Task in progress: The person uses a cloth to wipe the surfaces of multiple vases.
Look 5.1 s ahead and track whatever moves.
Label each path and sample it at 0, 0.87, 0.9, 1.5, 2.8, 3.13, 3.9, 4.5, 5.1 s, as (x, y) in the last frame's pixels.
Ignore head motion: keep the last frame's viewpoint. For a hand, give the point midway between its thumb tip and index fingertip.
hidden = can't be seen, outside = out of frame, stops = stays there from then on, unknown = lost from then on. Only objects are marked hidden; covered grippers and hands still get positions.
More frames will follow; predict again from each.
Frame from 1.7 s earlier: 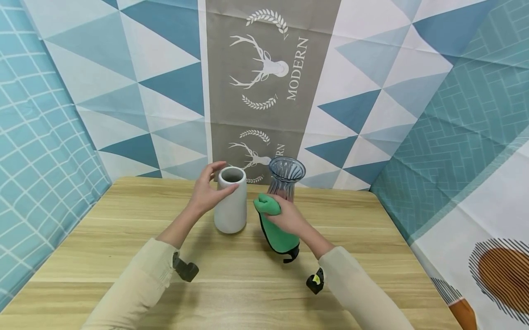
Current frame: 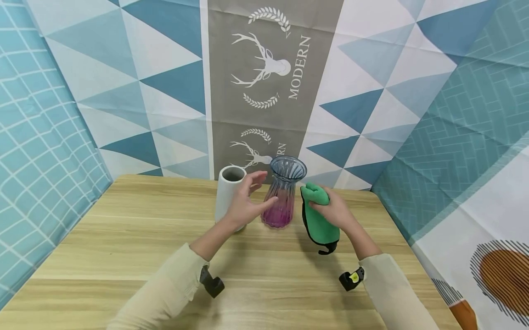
green cleaning cloth with black trim: (318, 220) (314, 214) (314, 214) (306, 211) (306, 235) (308, 233) (301, 213) (304, 229) (305, 231)
right hand: (309, 195) (308, 189) (308, 189) (302, 188) (293, 213) (296, 210) (296, 193) (294, 209) (295, 212)

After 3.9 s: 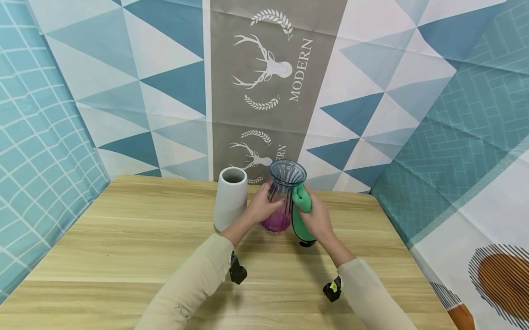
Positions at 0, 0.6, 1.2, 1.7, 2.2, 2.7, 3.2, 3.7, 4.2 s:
green cleaning cloth with black trim: (302, 215) (304, 231) (305, 233) (303, 215) (303, 216) (306, 231) (307, 232) (305, 216) (304, 216)
right hand: (297, 195) (294, 212) (295, 214) (299, 195) (297, 198) (296, 211) (297, 212) (299, 198) (298, 197)

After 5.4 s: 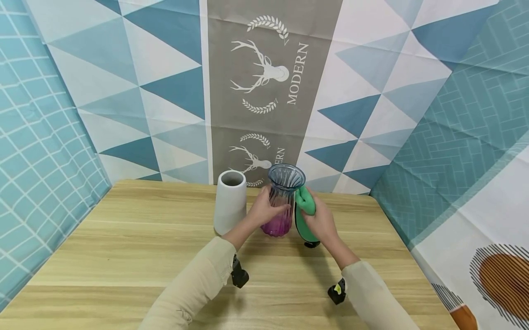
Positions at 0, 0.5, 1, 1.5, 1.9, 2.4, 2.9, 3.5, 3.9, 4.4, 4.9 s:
green cleaning cloth with black trim: (305, 216) (303, 220) (305, 233) (306, 233) (305, 219) (303, 218) (305, 230) (306, 230) (304, 218) (303, 219) (304, 231)
right hand: (300, 198) (297, 202) (295, 214) (296, 215) (299, 201) (298, 199) (295, 212) (296, 212) (298, 201) (296, 202) (294, 213)

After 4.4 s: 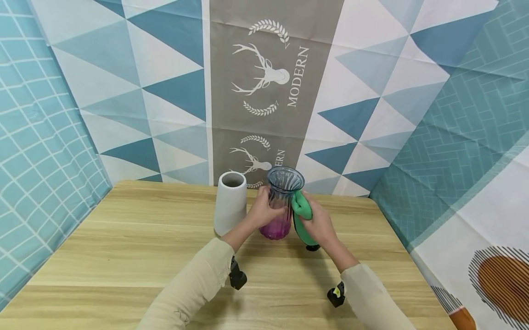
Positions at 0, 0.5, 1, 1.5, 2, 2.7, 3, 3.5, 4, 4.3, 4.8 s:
green cleaning cloth with black trim: (303, 220) (304, 232) (305, 233) (304, 219) (303, 219) (304, 232) (304, 234) (304, 223) (303, 220) (304, 226) (306, 235)
right hand: (296, 203) (294, 214) (295, 215) (298, 201) (296, 203) (294, 216) (294, 218) (297, 207) (296, 202) (295, 209) (293, 220)

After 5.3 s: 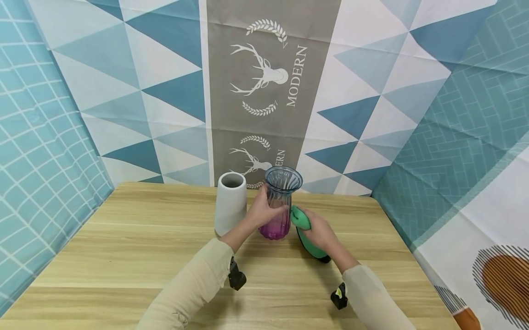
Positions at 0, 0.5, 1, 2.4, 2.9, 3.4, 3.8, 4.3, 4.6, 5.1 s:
green cleaning cloth with black trim: (307, 235) (306, 223) (304, 217) (307, 237) (304, 225) (304, 216) (304, 217) (302, 222) (303, 228) (305, 236)
right hand: (295, 218) (298, 207) (298, 201) (293, 221) (296, 208) (298, 198) (297, 199) (293, 207) (292, 214) (293, 223)

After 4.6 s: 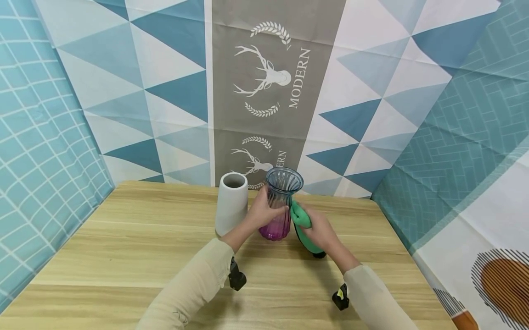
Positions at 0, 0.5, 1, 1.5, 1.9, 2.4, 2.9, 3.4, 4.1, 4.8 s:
green cleaning cloth with black trim: (304, 229) (306, 237) (307, 235) (305, 220) (304, 218) (304, 225) (306, 234) (306, 233) (305, 217) (304, 224)
right hand: (294, 215) (294, 224) (295, 221) (298, 205) (297, 201) (294, 209) (294, 219) (295, 219) (298, 201) (294, 209)

